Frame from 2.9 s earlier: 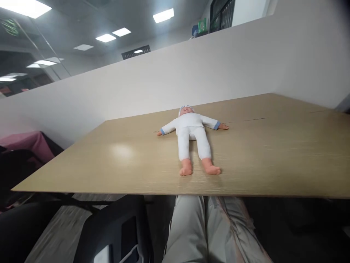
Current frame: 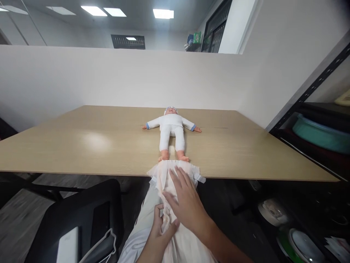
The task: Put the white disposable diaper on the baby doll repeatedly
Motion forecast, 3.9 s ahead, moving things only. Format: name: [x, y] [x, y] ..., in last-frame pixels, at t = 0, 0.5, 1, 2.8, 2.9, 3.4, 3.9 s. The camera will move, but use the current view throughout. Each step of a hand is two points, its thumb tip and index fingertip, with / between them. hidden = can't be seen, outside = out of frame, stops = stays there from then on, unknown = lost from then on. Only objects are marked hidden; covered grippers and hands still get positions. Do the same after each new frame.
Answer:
baby doll in white outfit: [172, 125] [172, 125] [172, 125] [164, 114] [165, 114] [170, 121] [170, 125]
white disposable diaper: [178, 208] [171, 198] [171, 186] hidden [169, 144] [170, 140] [170, 140]
left hand: [178, 216]/[170, 208] [157, 191]/[160, 195] [163, 150]/[182, 147] [174, 119]/[178, 112] [174, 121]/[178, 114] [167, 138]/[170, 130] [151, 148]/[163, 144]
right hand: [167, 191]/[169, 172] [165, 181]/[164, 165] [165, 183]/[163, 164] unknown

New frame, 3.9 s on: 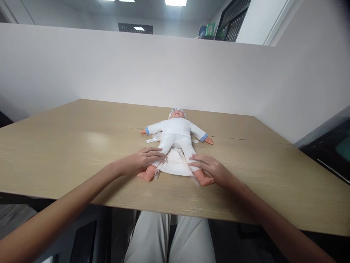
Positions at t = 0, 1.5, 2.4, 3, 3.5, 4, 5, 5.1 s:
white disposable diaper: [176, 158] [176, 140] [175, 141] stops
left hand: [150, 166]/[166, 163] [170, 123]/[167, 132] [168, 123]/[165, 132] [194, 137]/[191, 136] [193, 138]/[190, 132] [191, 141]/[189, 132] [190, 139]/[187, 118] [181, 130]/[178, 117]
right hand: [202, 168]/[190, 166] [187, 129]/[185, 134] [193, 136]/[191, 131] [193, 143]/[197, 144] [196, 140]/[201, 147] [194, 133]/[200, 140] [189, 142]/[183, 133] [189, 142]/[183, 133]

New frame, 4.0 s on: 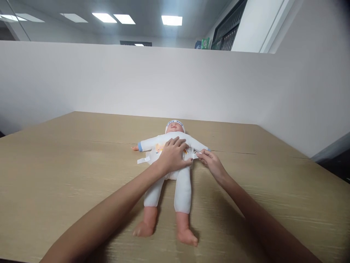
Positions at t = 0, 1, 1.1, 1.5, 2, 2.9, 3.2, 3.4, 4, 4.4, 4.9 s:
white disposable diaper: [171, 161] [170, 163] [171, 164] [169, 162] [170, 166] [177, 164] [177, 164] [180, 164] [178, 164] stops
left hand: [192, 160]/[189, 149] [190, 159]/[186, 133] [179, 150]/[175, 132] [144, 159]/[140, 158] [143, 151]/[138, 158] [165, 144]/[166, 144] [166, 147]/[164, 149] [166, 147]/[165, 150] [181, 193]/[177, 193] [174, 177]/[165, 176] [175, 177]/[164, 181]
right hand: [195, 152]/[202, 160] [189, 163]/[181, 151] [189, 163]/[182, 151] [172, 154]/[168, 149] [157, 157]/[157, 152] [169, 145]/[165, 139] [169, 146]/[166, 141] [171, 147]/[168, 142] [186, 181]/[183, 181] [183, 183]/[182, 185] [180, 182]/[179, 182]

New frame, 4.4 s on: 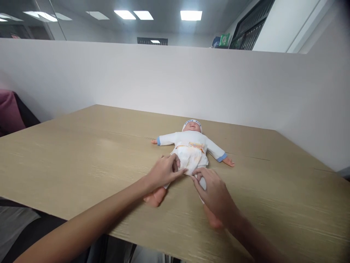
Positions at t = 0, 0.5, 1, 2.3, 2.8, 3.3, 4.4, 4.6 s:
left hand: [187, 170]/[178, 168] [187, 170]/[177, 173] [184, 169]/[178, 171] [183, 170]/[175, 164] [184, 171]/[177, 171] [183, 167]/[183, 166] [187, 171]/[185, 171] [186, 166]/[186, 166]
right hand: [195, 177]/[194, 178] [192, 175]/[191, 175] [193, 178]/[188, 175] [194, 174]/[198, 175] [194, 173]/[197, 178] [194, 173]/[195, 173] [194, 173]/[192, 170] [196, 172]/[198, 174]

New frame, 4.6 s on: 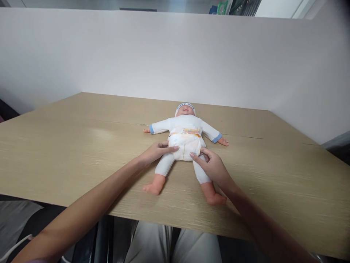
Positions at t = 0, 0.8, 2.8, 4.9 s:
baby doll in white outfit: [185, 134] [185, 134] outside hidden
white disposable diaper: [184, 145] [186, 147] outside hidden
left hand: [181, 149]/[182, 149] [163, 137]/[160, 139] outside outside
right hand: [191, 154]/[193, 156] [212, 153]/[213, 153] outside unknown

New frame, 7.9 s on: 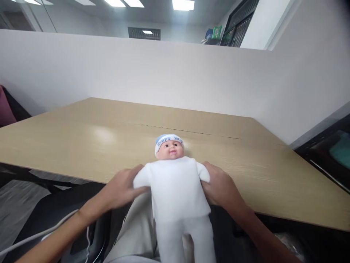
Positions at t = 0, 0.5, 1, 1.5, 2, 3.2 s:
baby doll in white outfit: [179, 205] [171, 160] [175, 143] [175, 134] stops
left hand: [146, 185]/[147, 176] [154, 146]/[148, 145] [159, 136]/[153, 132] [160, 131]/[155, 125] [154, 131]/[152, 126] [150, 129]/[147, 127]
right hand: [203, 177]/[204, 178] [196, 159]/[196, 150] [194, 141]/[193, 135] [194, 137]/[196, 132] [196, 136]/[200, 136] [205, 139]/[207, 135]

